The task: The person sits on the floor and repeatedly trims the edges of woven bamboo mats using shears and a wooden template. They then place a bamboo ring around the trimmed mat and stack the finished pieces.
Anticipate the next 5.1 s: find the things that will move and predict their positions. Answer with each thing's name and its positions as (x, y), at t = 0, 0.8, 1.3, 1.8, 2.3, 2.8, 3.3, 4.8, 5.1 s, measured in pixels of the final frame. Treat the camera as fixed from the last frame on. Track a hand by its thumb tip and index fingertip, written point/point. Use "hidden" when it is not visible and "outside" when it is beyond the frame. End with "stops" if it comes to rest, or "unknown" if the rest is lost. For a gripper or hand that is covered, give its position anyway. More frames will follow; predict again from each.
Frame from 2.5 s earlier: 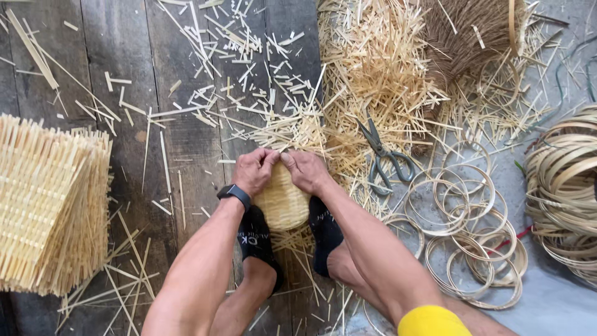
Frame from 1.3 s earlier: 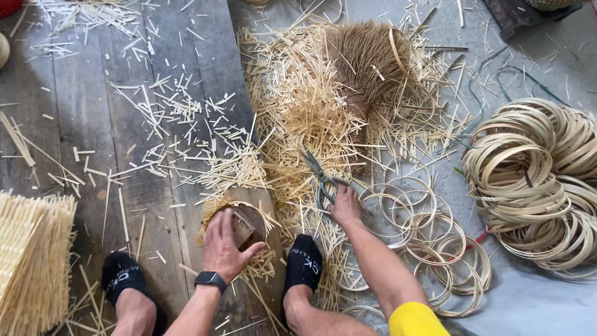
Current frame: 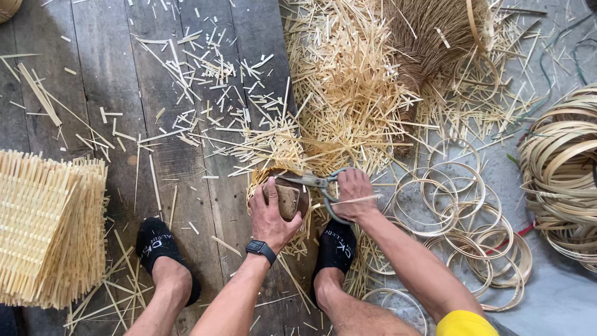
metal shears: (322, 183) (322, 184) (321, 182) (331, 185) (328, 184) (325, 182) (316, 183) (359, 162) (359, 162)
small round woven bamboo dish: (273, 191) (276, 196) (279, 196) (279, 197) (276, 198) (278, 200) (274, 198) (281, 204) (287, 204)
left hand: (298, 214)/(270, 176) (300, 210)/(265, 180) (296, 216)/(265, 181) (280, 224)/(284, 182) (298, 217)/(286, 185) (289, 226)/(296, 200) (291, 215)/(257, 179) (268, 178)/(265, 174) (283, 179)/(277, 175)
right hand: (337, 192)/(347, 183) (342, 190)/(351, 184) (341, 190)/(350, 185) (346, 185)/(351, 183) (341, 185)/(347, 183) (340, 188)/(349, 179) (332, 192)/(346, 179) (328, 189)/(332, 179) (309, 191)/(311, 192)

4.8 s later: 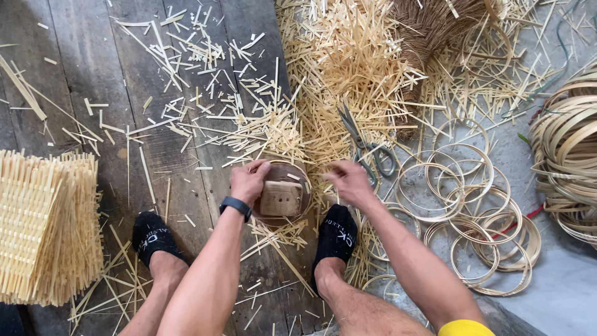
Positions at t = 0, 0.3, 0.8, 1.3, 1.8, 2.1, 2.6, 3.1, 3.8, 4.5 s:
round wooden template with block handle: (281, 194) (289, 195) (284, 194) (281, 189) (277, 186) (290, 199) (307, 201) (309, 206) (314, 217) (263, 202)
small round woven bamboo dish: (281, 191) (287, 192) (283, 192) (282, 189) (276, 184) (280, 188) (249, 188) (240, 172) (155, 71) (145, 58)
square woven bamboo mat: (21, 224) (21, 224) (21, 224) (21, 224) (21, 224) (21, 224) (21, 224) (21, 224) (21, 224) outside
left hand: (267, 165)/(264, 161) (282, 166)/(276, 162) (255, 192)/(250, 188) (259, 204)/(264, 203) (263, 208)/(264, 201) (277, 197)/(267, 178) (216, 166)/(224, 187) (262, 195)/(262, 182) (165, 112)/(165, 99) (105, 197)/(56, 179)
right hand: (329, 176)/(333, 165) (310, 177)/(312, 179) (310, 196)/(310, 197) (309, 201)/(305, 201) (304, 198)/(303, 197) (290, 201)/(300, 187) (327, 209)/(312, 191) (331, 211)/(326, 201) (345, 221)/(326, 216) (303, 208)/(297, 208)

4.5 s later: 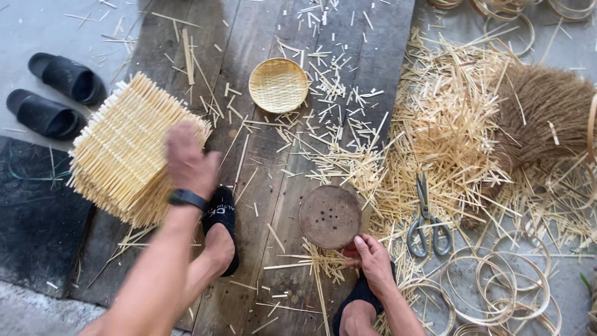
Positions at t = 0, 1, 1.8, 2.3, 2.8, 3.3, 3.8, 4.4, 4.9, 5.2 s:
square woven bamboo mat: (132, 145) (274, 141) (335, 195) (371, 212) stops
thin bamboo ring: (480, 289) (480, 289) (480, 289) (480, 289) (512, 298) outside (543, 316) (463, 328) (429, 286) (404, 210)
left hand: (218, 158)/(199, 130) (266, 193)/(269, 182) (297, 195)/(293, 188) (293, 188)/(274, 168) (320, 177)/(301, 153) (416, 249)/(413, 230) outside (436, 215)/(451, 255) (399, 183)/(403, 230) (357, 162)/(372, 174)
right hand: (358, 238)/(350, 237) (377, 228)/(359, 224) (356, 210)/(358, 206) (500, 271)/(519, 274) (550, 312)/(553, 313) outside outside/(587, 335) (479, 277)/(489, 275) (420, 232)/(430, 228) (496, 206)/(460, 205)

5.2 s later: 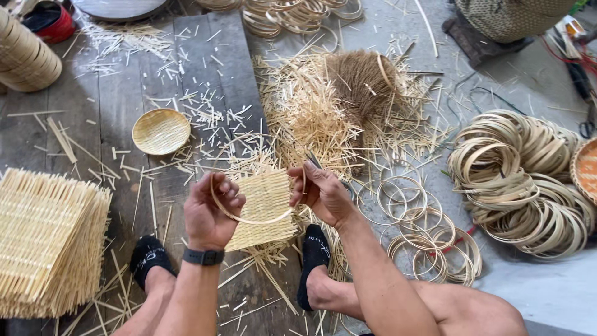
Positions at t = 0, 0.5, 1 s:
thin bamboo ring: (258, 193) (266, 211) (251, 212)
left hand: (205, 173)/(220, 178) (225, 180)/(223, 199) (214, 202)/(211, 200)
right hand: (310, 161)/(291, 171) (292, 169)/(304, 190) (279, 195)/(281, 192)

